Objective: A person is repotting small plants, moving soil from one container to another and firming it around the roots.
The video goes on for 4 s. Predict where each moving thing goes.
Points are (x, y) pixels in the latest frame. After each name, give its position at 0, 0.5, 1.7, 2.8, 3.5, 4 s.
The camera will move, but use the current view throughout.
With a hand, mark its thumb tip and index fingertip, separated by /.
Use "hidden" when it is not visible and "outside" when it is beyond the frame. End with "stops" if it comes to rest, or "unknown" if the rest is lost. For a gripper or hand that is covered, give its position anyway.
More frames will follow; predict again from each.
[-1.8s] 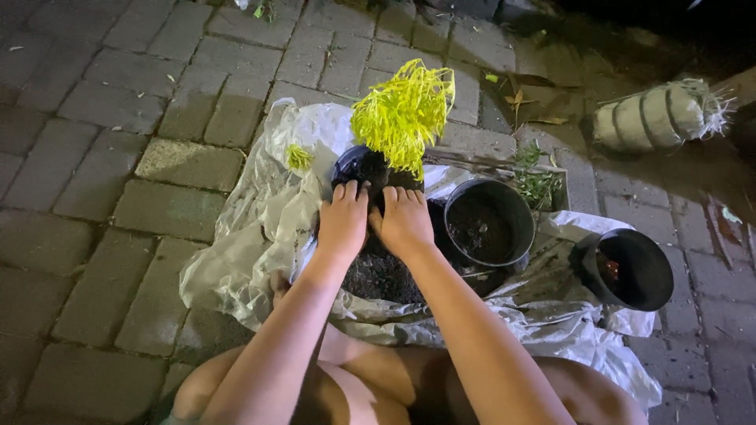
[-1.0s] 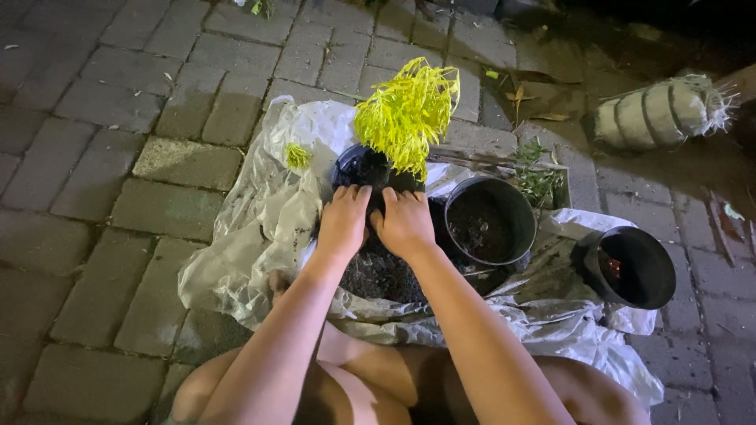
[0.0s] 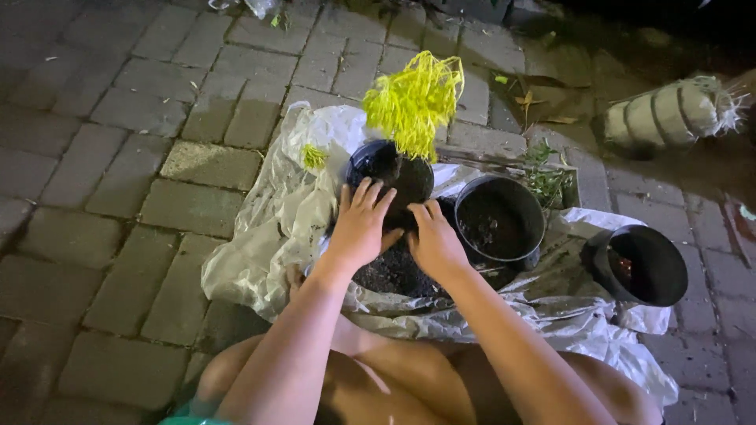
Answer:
small dark green plant with root ball: (547, 195) (547, 195) (547, 195) (543, 212) (554, 209) (559, 205)
left hand: (400, 233)/(392, 192) (389, 221)/(386, 198) (397, 276)/(410, 261) (565, 280)/(569, 270) (544, 282)/(539, 250) (546, 281)/(537, 250)
right hand: (415, 236)/(411, 211) (410, 209)/(404, 198) (419, 284)/(416, 280) (546, 246)/(553, 247) (534, 235)/(538, 240) (551, 229)/(550, 234)

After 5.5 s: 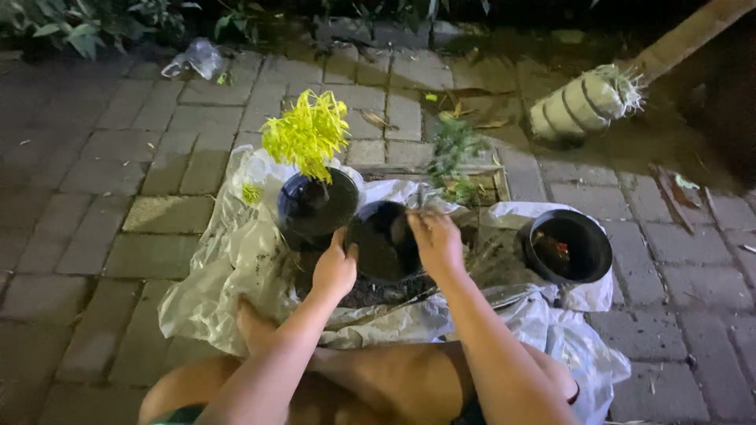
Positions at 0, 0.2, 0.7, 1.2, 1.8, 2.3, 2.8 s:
black plastic pot partly filled with soil: (385, 241) (372, 248) (371, 243) (370, 244) (368, 248) (371, 254) (374, 251)
small dark green plant with root ball: (437, 189) (405, 197) (403, 178) (403, 178) (409, 185) (387, 214) (483, 174)
left hand: (356, 246)/(348, 236) (353, 250)/(339, 247) (344, 263)/(326, 246) (336, 260)/(330, 236) (334, 260)/(330, 235) (345, 260)/(339, 238) (335, 257)/(333, 236)
right hand: (408, 218)/(413, 224) (384, 228)/(394, 235) (390, 231)/(395, 225) (387, 232)/(396, 222) (386, 241)/(398, 229) (385, 239)/(398, 234) (450, 206)/(454, 210)

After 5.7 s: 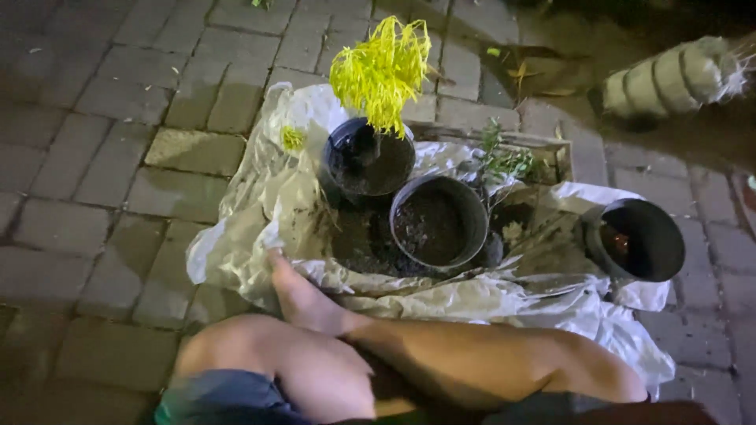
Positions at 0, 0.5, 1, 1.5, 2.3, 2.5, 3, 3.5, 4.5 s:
black plastic pot partly filled with soil: (438, 222) (438, 222) (432, 232) (432, 237) (438, 239) (430, 242) (434, 245) (436, 242) (422, 248)
left hand: outside/(629, 423) (436, 286)/(438, 253) (417, 281)/(405, 242) (422, 286)/(418, 262) (413, 290)/(415, 241) (409, 298)/(415, 249) (411, 282)/(419, 249) (400, 251)/(388, 233) (387, 252)/(379, 226)
right hand: (268, 269)/(247, 259) (446, 259)/(442, 231) (439, 262)/(426, 247) (444, 253)/(436, 234) (439, 265)/(425, 249) (444, 246)/(439, 233) (482, 232)/(488, 229) (413, 260)/(417, 242) (473, 214)/(486, 209)

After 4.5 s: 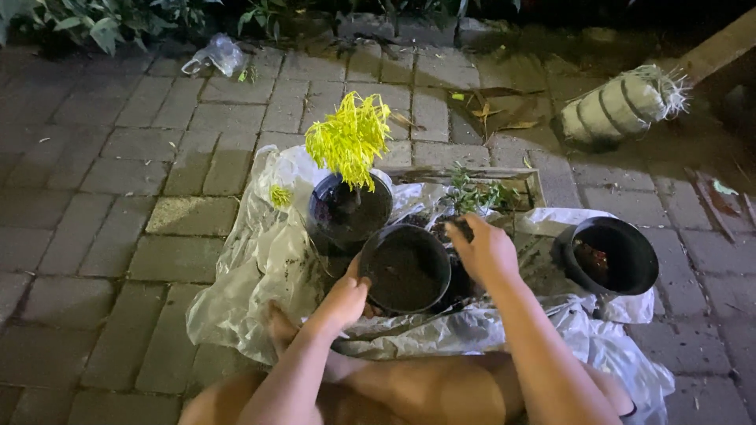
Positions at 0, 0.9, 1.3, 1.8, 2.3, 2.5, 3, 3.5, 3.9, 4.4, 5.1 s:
black plastic pot partly filled with soil: (404, 268) (419, 269) (419, 267) (419, 267) (417, 260) (417, 260) (420, 261) (415, 264) (414, 263) (414, 263) (427, 267)
small dark green plant with root ball: (472, 207) (472, 207) (472, 207) (472, 207) (472, 207) (472, 207) (472, 207) (472, 207) (466, 226) (500, 221) (492, 224)
left hand: (373, 276)/(365, 252) (387, 280)/(378, 255) (393, 271)/(378, 256) (395, 281)/(377, 250) (394, 274)/(379, 249) (395, 273)/(380, 247) (400, 268)/(379, 252) (390, 281)/(371, 247) (386, 281)/(369, 243) (388, 282)/(370, 244) (401, 280)/(394, 247)
right hand: (449, 232)/(463, 226) (392, 283)/(395, 259) (394, 286)/(402, 269) (455, 236)/(460, 233) (411, 274)/(417, 262) (398, 281)/(408, 267) (404, 282)/(406, 270) (456, 233)/(465, 238) (467, 256)/(481, 255) (501, 246)/(505, 248) (409, 262)/(414, 247)

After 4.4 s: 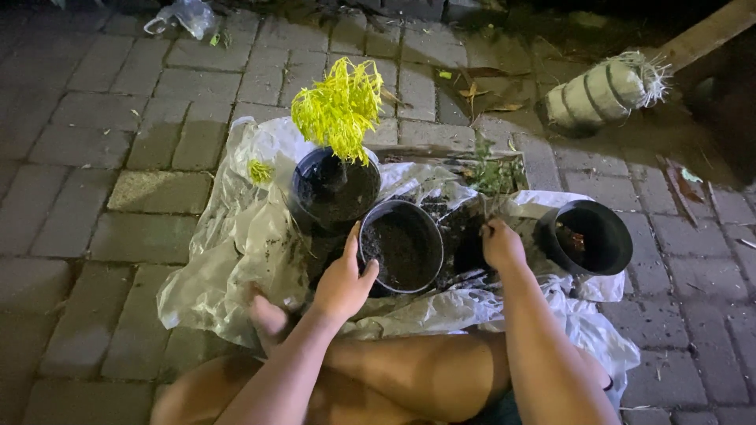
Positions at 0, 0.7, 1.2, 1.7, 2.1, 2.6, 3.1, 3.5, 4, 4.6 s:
left hand: (374, 264)/(355, 225) (388, 262)/(379, 229) (387, 256)/(371, 222) (379, 265)/(356, 224) (382, 258)/(365, 229) (390, 264)/(377, 223) (377, 258)/(365, 221) (373, 255)/(363, 221) (383, 274)/(382, 226) (385, 266)/(371, 230)
right hand: (483, 228)/(486, 230) (394, 244)/(399, 229) (384, 268)/(386, 260) (444, 209)/(457, 213) (427, 231)/(432, 224) (389, 263)/(385, 249) (410, 225)/(420, 232) (449, 218)/(462, 226) (382, 252)/(382, 233) (397, 260)/(397, 262)

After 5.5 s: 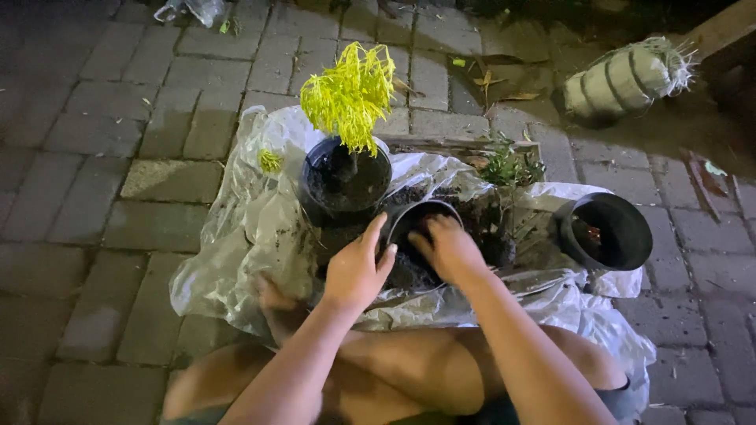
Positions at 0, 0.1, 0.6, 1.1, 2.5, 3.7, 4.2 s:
black plastic pot partly filled with soil: (423, 241) (428, 231) (422, 226) stops
right hand: (415, 235)/(425, 228) (409, 248)/(416, 230) (397, 247)/(394, 236) (436, 202)/(445, 210) (394, 250)/(395, 239) (393, 243)/(398, 214) (394, 248)/(393, 245)

